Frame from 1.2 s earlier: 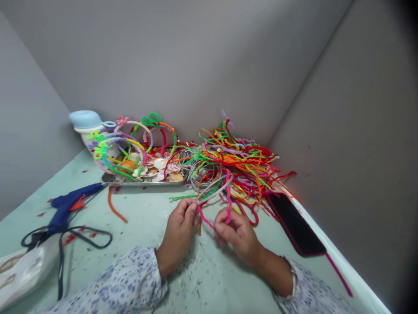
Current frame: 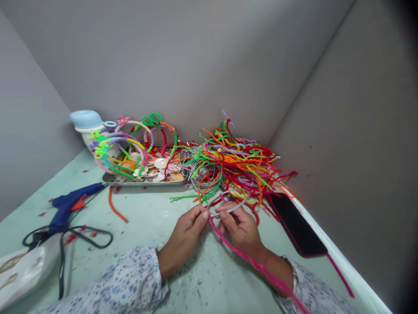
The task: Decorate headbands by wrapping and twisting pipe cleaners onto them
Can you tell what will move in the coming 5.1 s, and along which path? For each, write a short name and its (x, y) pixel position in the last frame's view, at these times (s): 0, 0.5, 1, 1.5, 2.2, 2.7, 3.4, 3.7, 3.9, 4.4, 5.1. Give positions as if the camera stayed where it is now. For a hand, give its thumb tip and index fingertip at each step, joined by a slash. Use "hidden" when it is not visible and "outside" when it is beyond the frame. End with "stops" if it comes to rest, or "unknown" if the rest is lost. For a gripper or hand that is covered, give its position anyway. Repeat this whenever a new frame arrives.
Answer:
pink pipe cleaner: (251, 262) (253, 263) (251, 262) (260, 251) (259, 238) (252, 229) (228, 190) (221, 184) (223, 186) (217, 189) (218, 189)

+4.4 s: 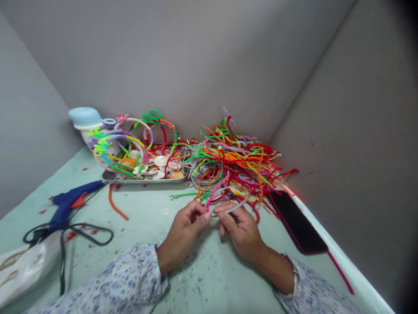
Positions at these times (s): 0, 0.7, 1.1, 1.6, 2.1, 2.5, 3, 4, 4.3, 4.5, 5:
pink pipe cleaner: (217, 187) (218, 187) (217, 188) (217, 187) (218, 187) (220, 189) (223, 196) (223, 193) (228, 193) (237, 192) (240, 191)
left hand: (211, 213)/(206, 219) (211, 211)/(208, 218) (209, 213)/(206, 221) (208, 210)/(208, 212) (211, 216)/(213, 212) (210, 216)/(213, 212) (209, 215)/(213, 215) (208, 213)/(210, 213) (208, 214)/(212, 216) stops

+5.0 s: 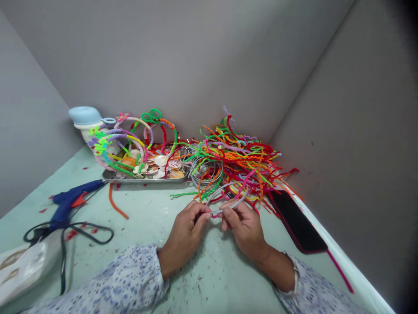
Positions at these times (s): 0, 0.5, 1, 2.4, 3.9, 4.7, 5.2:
pink pipe cleaner: (240, 190) (238, 191) (232, 190) (228, 195) (242, 253) (231, 253) (239, 255)
thin headband with white and orange wrapping: (236, 203) (235, 201) (224, 193) (221, 183) (234, 200) (224, 196) (227, 200)
left hand: (209, 212)/(213, 218) (209, 212)/(214, 219) (204, 205)/(206, 211) (201, 199)/(202, 209) (211, 208)/(210, 222) (208, 206)/(208, 214) (207, 207)/(208, 215)
right hand: (225, 209)/(221, 211) (226, 206)/(222, 211) (220, 212)/(215, 209) (212, 217)/(212, 205) (221, 205)/(216, 208) (212, 212)/(212, 209) (210, 214)/(208, 202)

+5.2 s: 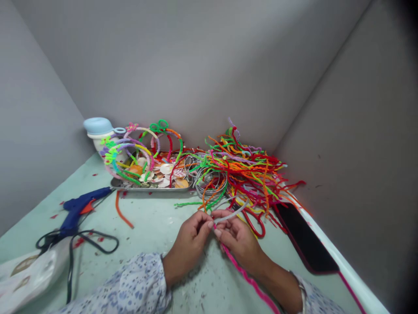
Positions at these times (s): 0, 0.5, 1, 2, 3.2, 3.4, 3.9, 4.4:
pink pipe cleaner: (245, 275) (241, 276) (237, 271) (254, 260) (220, 195) (221, 193) (215, 200) (215, 199)
thin headband with white and orange wrapping: (233, 215) (237, 216) (236, 215) (238, 216) (237, 221) stops
left hand: (213, 221)/(213, 229) (214, 223)/(214, 231) (216, 225)/(218, 236) (218, 228)/(216, 231) (218, 230)/(213, 234) (218, 228)/(214, 232) (217, 230)/(212, 237) (215, 226)/(210, 238)
right hand: (215, 229)/(213, 215) (225, 223)/(221, 223) (226, 221)/(220, 223) (223, 221)/(223, 225) (222, 226)/(222, 230) (223, 224)/(222, 228) (221, 230)/(220, 231) (221, 231)/(219, 230)

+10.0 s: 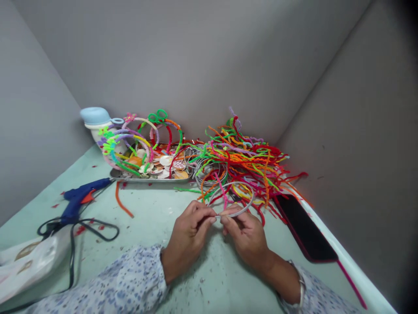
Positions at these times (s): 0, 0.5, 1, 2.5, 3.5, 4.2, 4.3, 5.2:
pink pipe cleaner: (225, 195) (224, 195) (217, 194) (256, 232) (254, 243) (233, 257) (232, 257) (216, 262)
thin headband with white and orange wrapping: (240, 211) (243, 214) (236, 202) (227, 193) (227, 197) (232, 204) (233, 204) (231, 208)
left hand: (212, 218)/(219, 219) (213, 219)/(219, 224) (208, 214)/(213, 217) (215, 214)/(214, 215) (216, 217)/(216, 223) (213, 219)/(213, 225) stops

